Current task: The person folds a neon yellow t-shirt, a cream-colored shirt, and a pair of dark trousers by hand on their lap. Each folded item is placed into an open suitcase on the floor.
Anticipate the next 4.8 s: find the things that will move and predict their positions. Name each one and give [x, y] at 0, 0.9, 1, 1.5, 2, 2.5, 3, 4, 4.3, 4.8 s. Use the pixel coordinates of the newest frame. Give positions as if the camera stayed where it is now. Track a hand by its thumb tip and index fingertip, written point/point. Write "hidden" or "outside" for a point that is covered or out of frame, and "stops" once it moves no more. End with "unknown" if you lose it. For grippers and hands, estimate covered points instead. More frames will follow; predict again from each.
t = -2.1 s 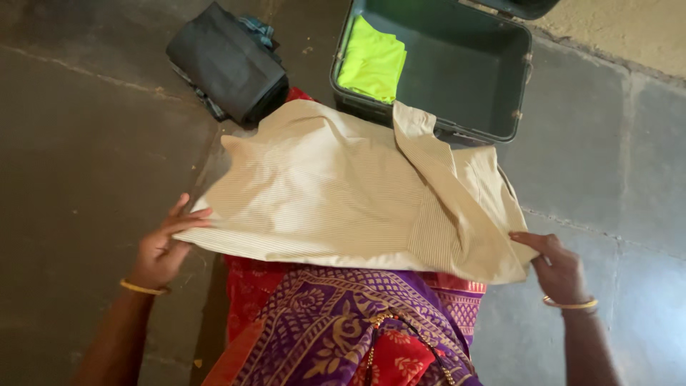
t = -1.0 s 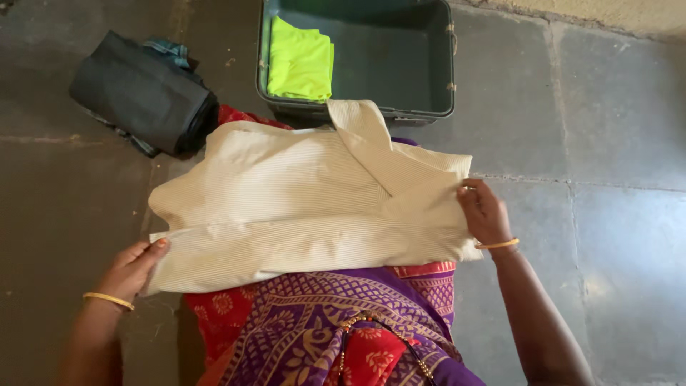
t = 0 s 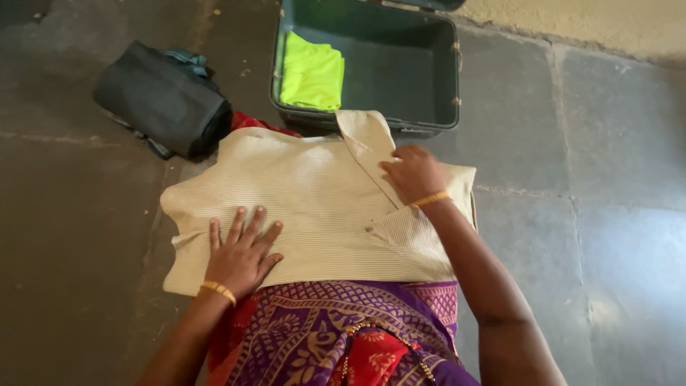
cream striped shirt: [322, 209] [324, 207] [327, 208] [325, 216] [325, 212] [326, 214] [327, 215] [331, 211] [330, 212] [333, 218]
left hand: [282, 254]/[281, 222] [321, 219]/[307, 188] [322, 260]/[321, 208] [211, 194]/[225, 182] [202, 236]/[212, 231] [200, 251]/[202, 249] [282, 263]/[284, 235] [297, 142]/[290, 131] [298, 146]/[292, 136] [288, 173]/[301, 169]
right hand: [382, 177]/[381, 166] [410, 295]/[405, 259] [428, 286]/[425, 251] [450, 251]/[449, 244] [441, 290]/[431, 264] [465, 259]/[458, 261] [434, 247]/[418, 233] [378, 159]/[389, 157] [373, 154]/[381, 152] [377, 159]/[379, 151]

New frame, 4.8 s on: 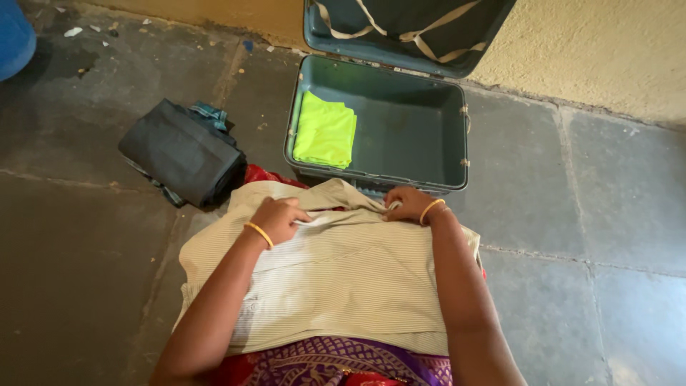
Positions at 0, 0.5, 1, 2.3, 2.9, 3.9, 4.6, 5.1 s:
cream striped shirt: [338, 273] [335, 270] [335, 272] [343, 285] stops
left hand: [294, 226]/[308, 223] [308, 240]/[313, 236] [311, 237]/[316, 232] [313, 234]/[313, 231] [307, 234]/[314, 227] stops
right hand: [384, 215]/[386, 206] [332, 198]/[343, 190] [363, 160]/[357, 154] outside outside [452, 353]/[447, 326] [469, 277]/[467, 265] [473, 296]/[474, 288]

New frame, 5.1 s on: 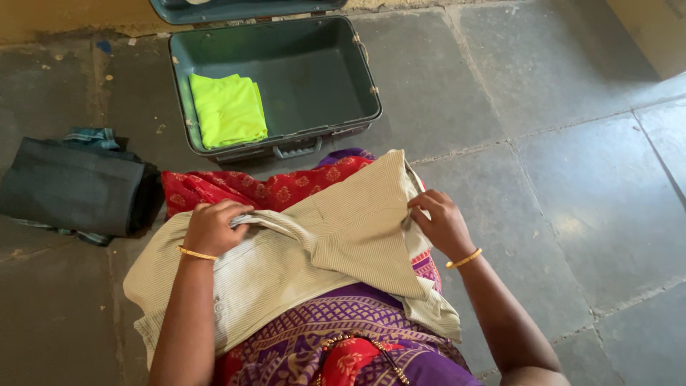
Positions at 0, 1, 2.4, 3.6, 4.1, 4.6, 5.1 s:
cream striped shirt: [298, 252] [297, 250] [283, 254] [282, 261] stops
left hand: [246, 223]/[249, 209] [248, 224]/[251, 211] [136, 368]/[143, 352] [81, 305]/[113, 292] [98, 299]/[109, 300] [98, 315]/[70, 316] [223, 276]/[203, 247]
right hand: [411, 212]/[409, 204] [395, 200]/[403, 177] [359, 220]/[358, 195] [393, 192]/[403, 197] [394, 201]/[406, 195] [417, 202]/[430, 193] [367, 201]/[368, 173]

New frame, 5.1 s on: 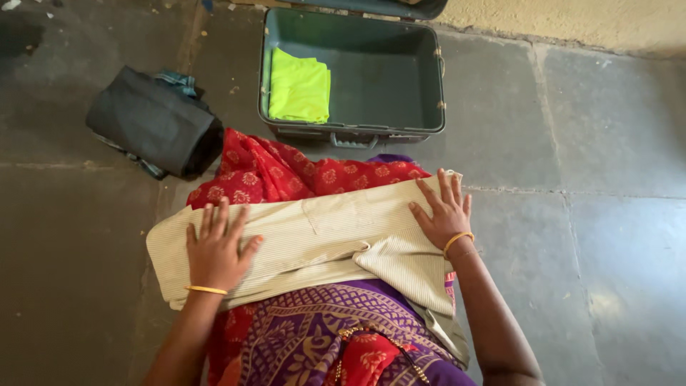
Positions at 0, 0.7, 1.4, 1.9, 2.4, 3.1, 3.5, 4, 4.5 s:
cream striped shirt: [311, 241] [323, 235] [317, 238] [314, 233] [310, 238] [314, 240] [310, 238] [305, 228] [306, 225]
left hand: [260, 238]/[248, 207] [202, 191]/[199, 194] [313, 252]/[308, 217] [288, 220]/[318, 214] [222, 216]/[284, 226] [193, 275]/[209, 268] [346, 274]/[338, 246] [345, 243]/[347, 232] [331, 254]/[326, 230]
right hand: [409, 208]/[417, 182] [400, 226]/[413, 237] [459, 353]/[455, 325] [494, 280]/[453, 276] [402, 257]/[412, 215] [431, 221]/[433, 218] [425, 232]/[435, 214] [432, 220]/[436, 219] [437, 220]/[446, 213]

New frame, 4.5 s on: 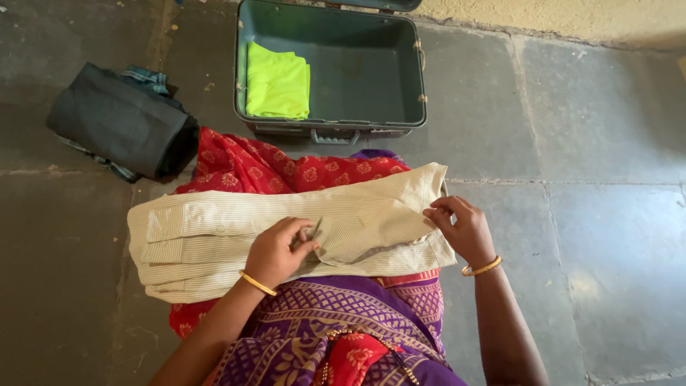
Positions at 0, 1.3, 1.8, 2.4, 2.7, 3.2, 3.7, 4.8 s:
cream striped shirt: [295, 220] [299, 234] [300, 234] [296, 236] [296, 234] stops
left hand: [320, 249]/[315, 225] [166, 217]/[150, 226] [129, 221]/[131, 228] [156, 223]/[149, 224] [150, 221]/[143, 222] [201, 224]/[186, 203] [282, 238]/[271, 195] [371, 266]/[387, 238]
right hand: [427, 212]/[435, 206] [333, 272]/[335, 257] [346, 262]/[352, 262] [319, 254]/[320, 238] [351, 259]/[347, 256] [408, 236]/[414, 231] [428, 194]/[427, 195] [386, 229]/[381, 208]

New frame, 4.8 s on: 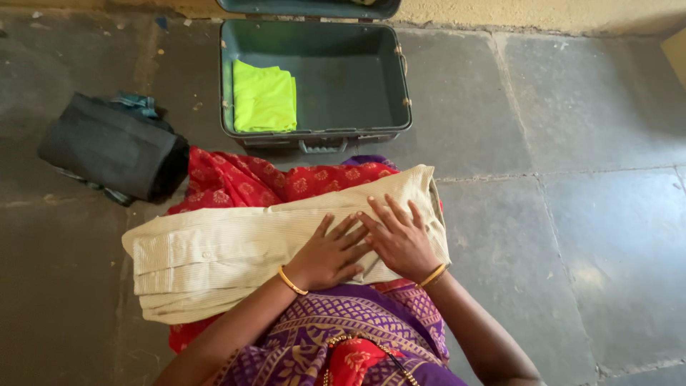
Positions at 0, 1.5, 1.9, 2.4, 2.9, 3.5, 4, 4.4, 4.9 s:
cream striped shirt: [289, 241] [295, 241] [296, 238] [287, 240] [317, 235] [313, 238] [275, 227] stops
left hand: [363, 270]/[376, 241] [142, 252]/[130, 237] [117, 249]/[138, 256] [129, 255]/[128, 237] [278, 265]/[258, 233] [229, 240]/[197, 242] [147, 222]/[133, 209] [196, 230]/[178, 197] [153, 239]/[147, 226]
right hand: [374, 233]/[368, 212] [373, 231]/[371, 208] [371, 230]/[370, 208] [371, 231]/[369, 208] [371, 232]/[369, 209] [372, 232]/[369, 208] [324, 222]/[329, 193] [310, 234]/[311, 207] [312, 234]/[313, 207]

